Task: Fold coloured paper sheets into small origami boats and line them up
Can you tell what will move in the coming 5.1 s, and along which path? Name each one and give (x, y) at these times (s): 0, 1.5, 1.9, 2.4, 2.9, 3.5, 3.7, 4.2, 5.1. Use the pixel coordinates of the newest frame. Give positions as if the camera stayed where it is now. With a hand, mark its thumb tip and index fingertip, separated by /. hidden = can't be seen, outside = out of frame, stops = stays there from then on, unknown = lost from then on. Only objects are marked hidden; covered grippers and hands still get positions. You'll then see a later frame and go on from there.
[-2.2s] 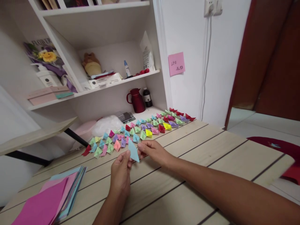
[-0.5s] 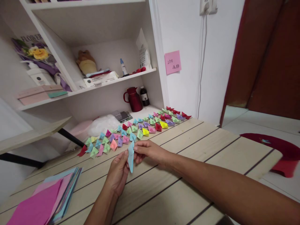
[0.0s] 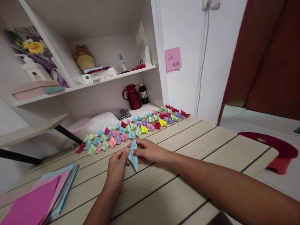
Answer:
light blue folded origami paper: (134, 156) (136, 150) (137, 152) (136, 154) (136, 157) (137, 146) (137, 147) (131, 156) (130, 153)
left hand: (131, 149)/(132, 156) (128, 149)/(134, 147) (135, 151)/(136, 149) (133, 153)/(133, 151) (129, 151)/(132, 151) (132, 151)/(130, 143) (136, 154)/(137, 147) (124, 153)/(125, 155) (125, 151)/(125, 150)
right hand: (132, 155)/(129, 151) (140, 147)/(133, 147) (139, 150)/(133, 151) (138, 150)/(134, 152) (139, 150)/(133, 153) (144, 146)/(137, 142) (142, 150)/(134, 145) (135, 141)/(137, 141) (134, 147)/(133, 140)

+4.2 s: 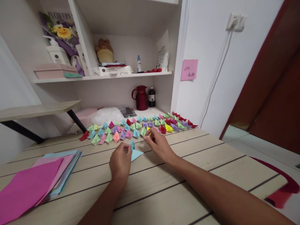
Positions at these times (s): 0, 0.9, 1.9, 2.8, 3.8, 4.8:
light blue folded origami paper: (135, 153) (136, 150) (140, 152) (145, 153) (146, 156) (142, 149)
left hand: (130, 148)/(130, 150) (131, 146)/(131, 146) (134, 150)/(135, 150) (138, 155)/(142, 155) (142, 156)/(141, 149) (140, 147)/(138, 148)
right hand: (144, 139)/(145, 139) (141, 145)/(141, 137) (144, 150)/(144, 151) (151, 154)/(146, 152) (148, 159)/(142, 147) (148, 135)/(148, 139)

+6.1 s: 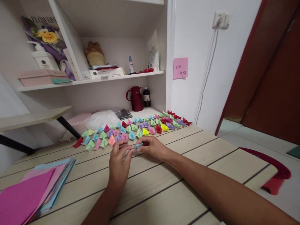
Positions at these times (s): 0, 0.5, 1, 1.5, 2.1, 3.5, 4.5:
light blue folded origami paper: (137, 147) (139, 157) (141, 161) (143, 162) (144, 159) (146, 163) (143, 161)
left hand: (132, 149)/(134, 149) (137, 153)/(137, 159) (137, 159)/(134, 159) (138, 159)/(140, 161) (140, 159)/(143, 159) (141, 159)/(139, 154) (140, 158)/(141, 157)
right hand: (136, 151)/(138, 148) (138, 153)/(141, 153) (141, 158)/(142, 155) (146, 156)/(142, 160) (147, 159)/(145, 158) (145, 158)/(144, 157) (144, 160)/(141, 154)

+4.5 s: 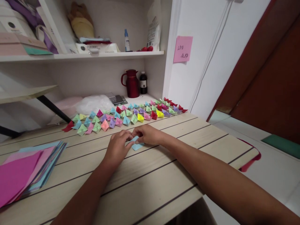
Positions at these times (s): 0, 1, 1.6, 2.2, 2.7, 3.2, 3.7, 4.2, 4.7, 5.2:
light blue folded origami paper: (136, 144) (131, 132) (132, 127) (130, 133) (137, 139) (138, 137) (140, 133) (135, 137) (133, 135) (137, 138)
left hand: (133, 142)/(134, 141) (126, 136)/(131, 133) (129, 131)/(117, 119) (123, 135)/(128, 133) (130, 142)/(134, 143) (133, 144)/(137, 145) (133, 144)/(135, 139) (131, 139)/(132, 135) (129, 137)/(131, 139) (130, 143)/(135, 143)
right hand: (137, 144)/(134, 138) (134, 129)/(130, 128) (129, 130)/(134, 129) (129, 134)/(131, 132) (136, 142)/(134, 140) (140, 144)/(135, 137) (145, 139)/(139, 130) (134, 138)/(135, 136) (135, 135)/(134, 134) (144, 139)/(137, 136)

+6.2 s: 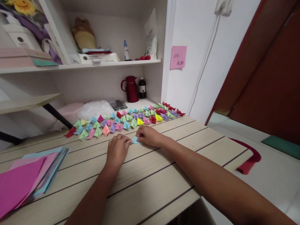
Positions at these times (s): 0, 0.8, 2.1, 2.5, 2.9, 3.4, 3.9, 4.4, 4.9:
light blue folded origami paper: (135, 140) (135, 139) (142, 143) (142, 143) (142, 144) (146, 146) (142, 145) (140, 143) (141, 143)
left hand: (129, 140)/(130, 142) (122, 140)/(122, 138) (132, 148)/(137, 149) (137, 149)/(140, 149) (135, 149)/(139, 149) (135, 150)/(139, 150) (135, 150)/(138, 150) (136, 147)/(138, 148) (135, 145)/(136, 147)
right hand: (138, 141)/(138, 140) (139, 141)/(137, 137) (147, 140)/(151, 140) (143, 138)/(144, 140) (145, 143)/(143, 136) (150, 132)/(153, 138) (143, 150)/(141, 146) (144, 145)/(144, 145) (144, 141)/(144, 139)

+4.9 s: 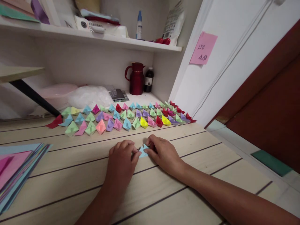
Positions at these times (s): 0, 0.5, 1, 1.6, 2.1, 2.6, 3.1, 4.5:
left hand: (136, 153)/(136, 155) (136, 156)/(136, 157) (140, 158)/(141, 160) (140, 156)/(142, 160) (140, 154)/(140, 157) (143, 150)/(141, 153) (142, 149)/(140, 151) (145, 149)/(142, 155)
right hand: (147, 150)/(147, 147) (155, 156)/(157, 144) (152, 150)/(151, 151) (150, 158)/(150, 158) (151, 151)/(151, 155) (150, 149)/(152, 150) (152, 153)/(151, 148) (146, 150)/(148, 149)

